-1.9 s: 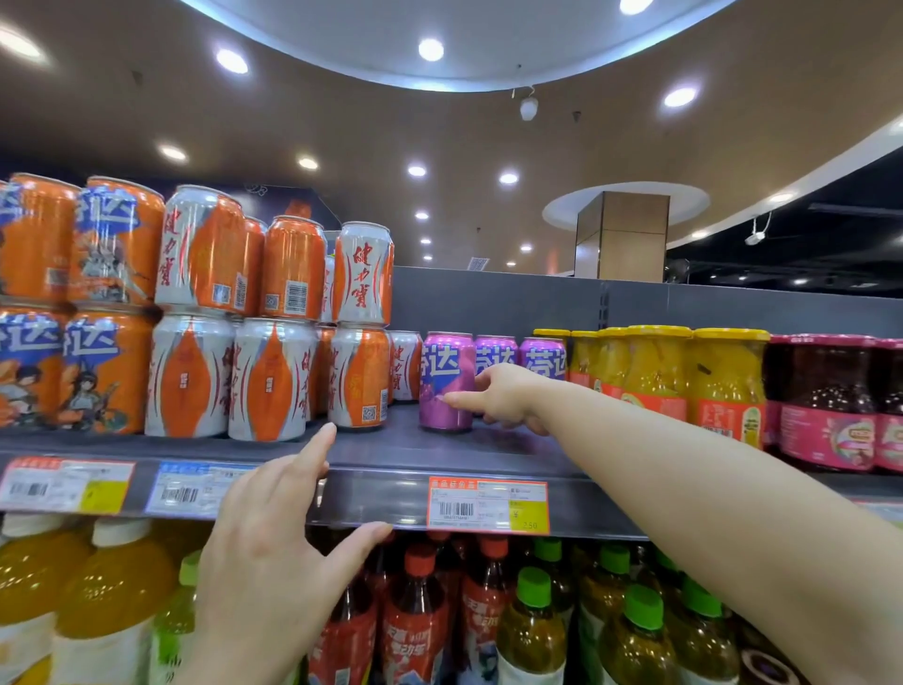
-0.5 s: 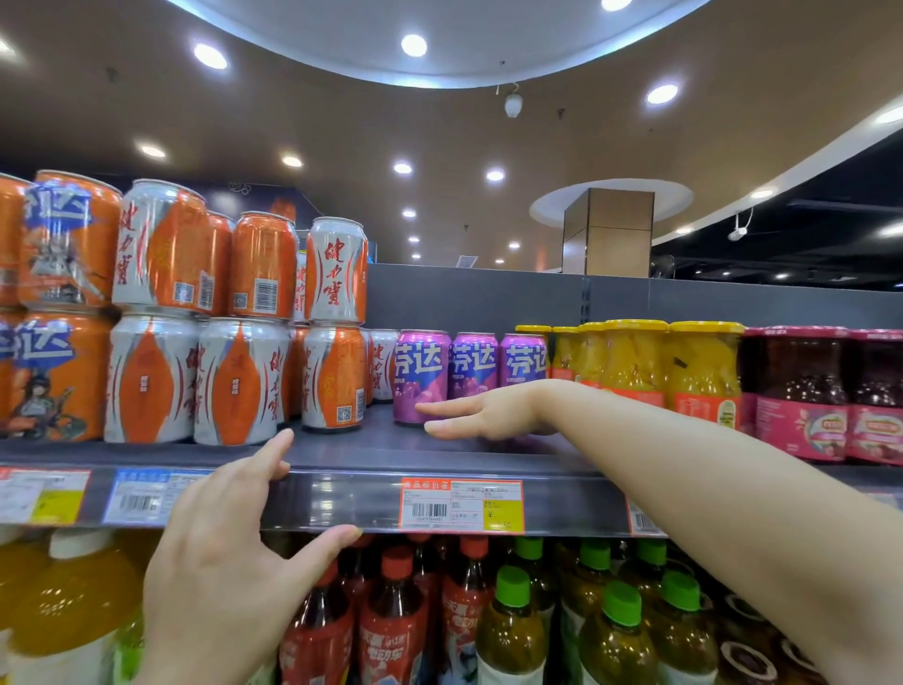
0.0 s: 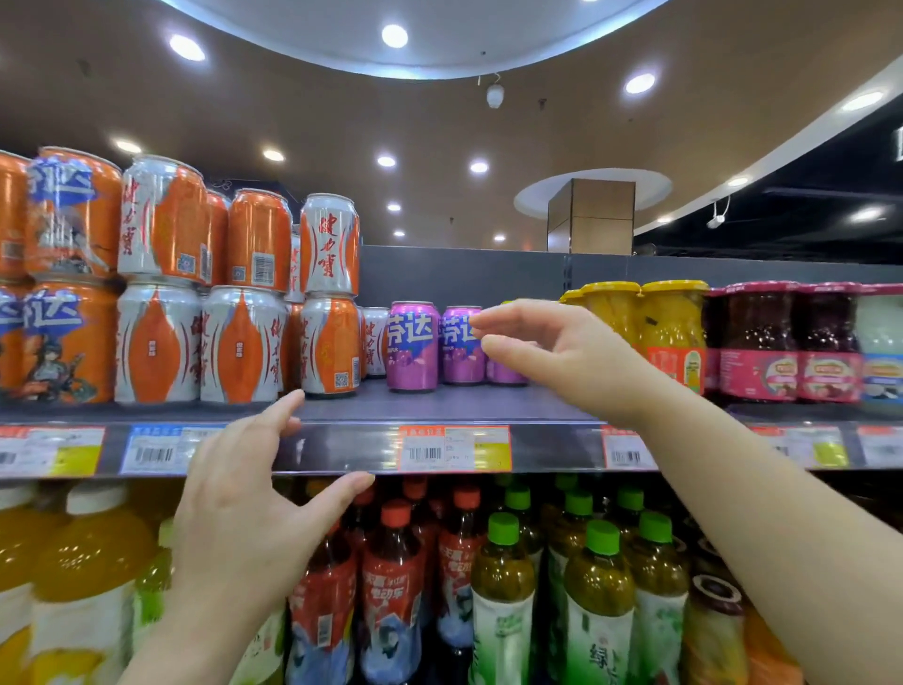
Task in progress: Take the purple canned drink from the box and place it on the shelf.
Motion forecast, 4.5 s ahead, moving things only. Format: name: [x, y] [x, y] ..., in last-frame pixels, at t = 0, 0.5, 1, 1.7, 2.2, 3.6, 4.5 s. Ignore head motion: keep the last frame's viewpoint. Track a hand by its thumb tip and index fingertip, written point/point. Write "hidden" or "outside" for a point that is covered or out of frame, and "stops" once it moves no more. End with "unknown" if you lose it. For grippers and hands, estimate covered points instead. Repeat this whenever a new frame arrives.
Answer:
left hand: [374, 483]/[301, 394] outside/[666, 666] outside outside outside outside outside
right hand: [479, 345]/[464, 328] outside outside unknown

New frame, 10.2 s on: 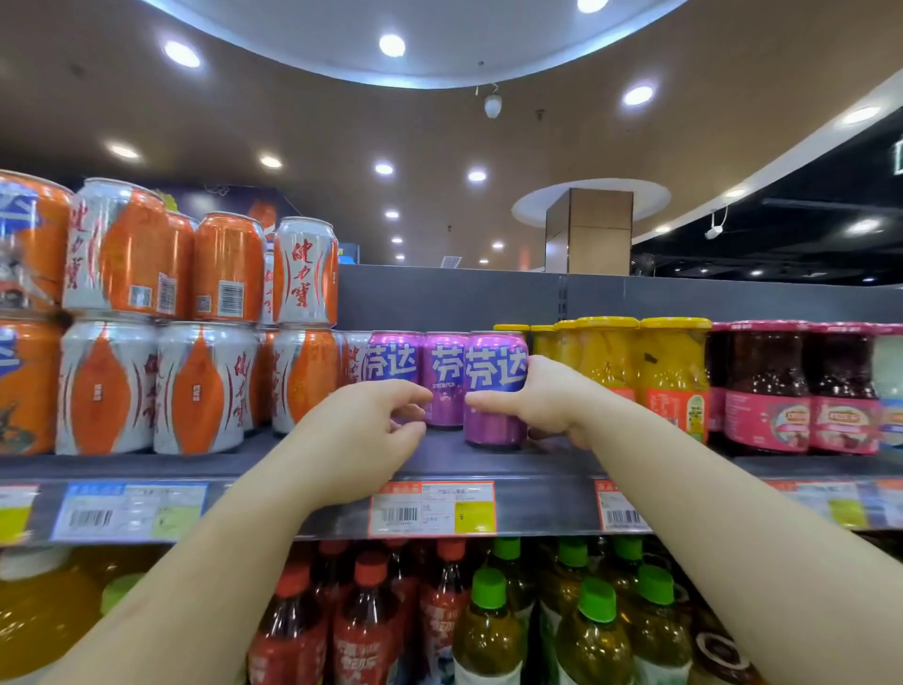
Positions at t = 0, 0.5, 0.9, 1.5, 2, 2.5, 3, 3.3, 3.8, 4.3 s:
left hand: [416, 415]/[436, 383] [408, 418]/[419, 395] [409, 419]/[421, 399] [414, 420]/[423, 399] [504, 595]/[488, 523] outside outside outside outside outside
right hand: [460, 394]/[487, 379] [482, 388]/[524, 374] [481, 421]/[484, 402] [468, 415]/[500, 424] [558, 601]/[542, 526] outside outside outside outside outside

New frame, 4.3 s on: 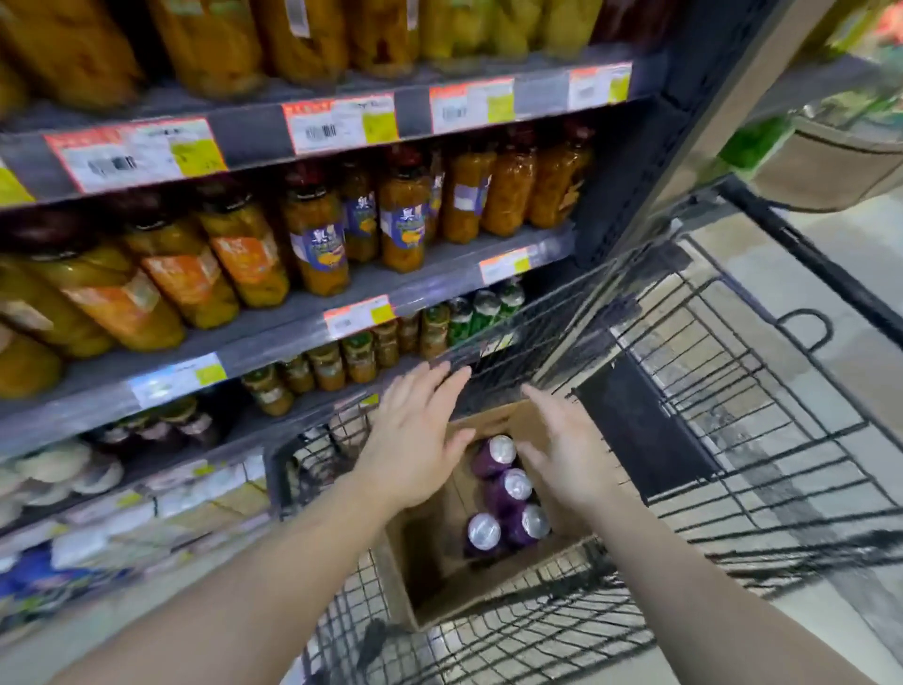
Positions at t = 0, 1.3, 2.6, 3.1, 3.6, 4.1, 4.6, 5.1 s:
purple Fanta can: [483, 535] [467, 504] [410, 505] [406, 506] [359, 466] outside hidden hidden
purple Fanta can: [494, 455] [494, 455] [490, 453] [488, 458] [466, 439] outside hidden hidden
left hand: [471, 423]/[463, 359] [474, 533]/[456, 449] [440, 525]/[416, 459] [440, 526]/[418, 461] [411, 514]/[369, 425] outside unknown
right hand: [518, 442]/[521, 383] [462, 526]/[456, 461] [495, 464]/[507, 434] [477, 473]/[492, 446] [464, 471]/[468, 411] outside unknown

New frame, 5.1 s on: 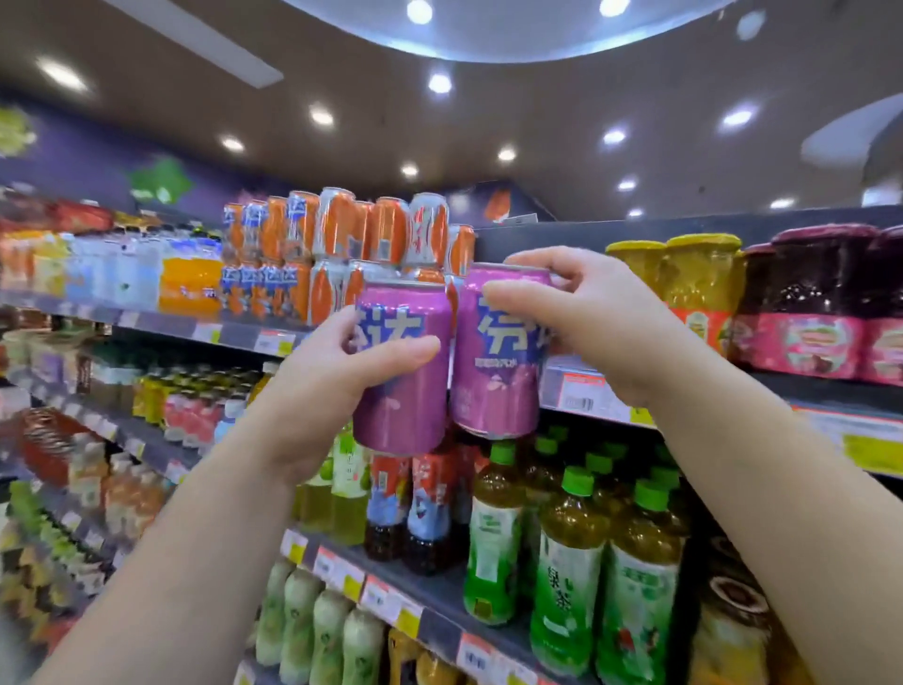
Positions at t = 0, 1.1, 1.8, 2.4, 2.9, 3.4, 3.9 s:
purple Fanta can: [402, 366] [435, 301] [459, 307] stops
purple Fanta can: [499, 350] [495, 309] [516, 316] [523, 314] [523, 314] [522, 312] [513, 310]
left hand: [438, 354]/[424, 318] [453, 290]/[449, 287] [464, 332]/[457, 310] [470, 331]/[461, 311] [471, 329]/[462, 312] [461, 327]/[461, 301] [458, 320]/[453, 293]
right hand: [486, 293]/[499, 264] [465, 320]/[493, 310] [489, 328]/[521, 325] [496, 326]/[536, 321] [498, 324]/[542, 318] [495, 325]/[540, 319] [493, 317]/[536, 313]

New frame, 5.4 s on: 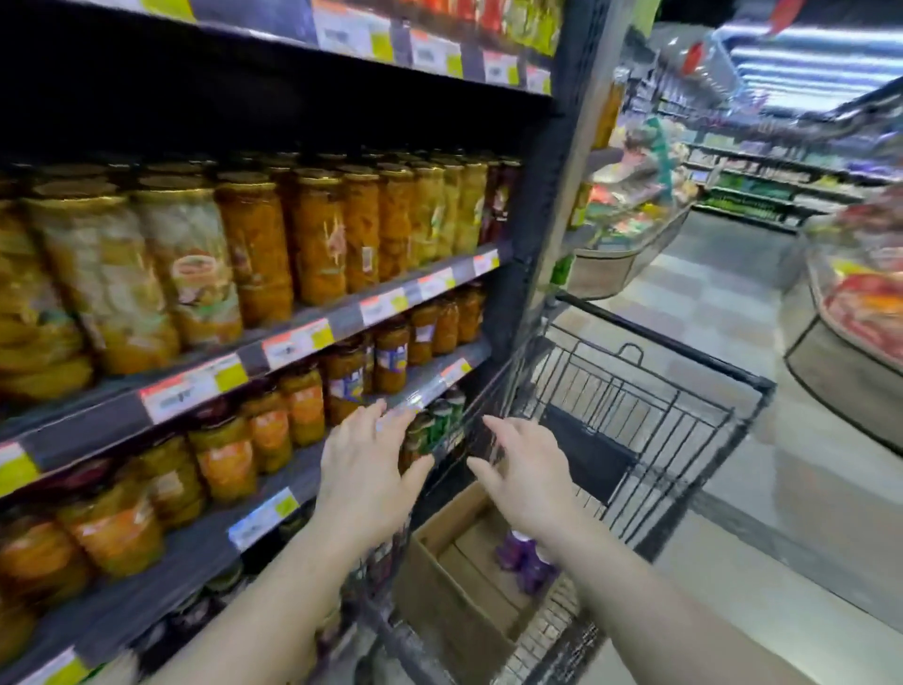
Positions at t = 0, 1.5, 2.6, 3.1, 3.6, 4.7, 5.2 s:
purple Fanta can: [515, 549] [513, 560] [543, 466] [535, 486] [530, 478] outside hidden
purple Fanta can: [538, 569] [538, 569] [538, 569] [542, 567] [526, 548] outside hidden
left hand: [432, 449]/[410, 404] [524, 552]/[511, 522] [521, 555]/[509, 515] [542, 578]/[533, 539] [537, 560]/[518, 524] outside unknown
right hand: [469, 451]/[485, 406] [545, 507]/[539, 471] [546, 479]/[535, 446] [538, 495]/[522, 466] [537, 493]/[523, 458] outside unknown

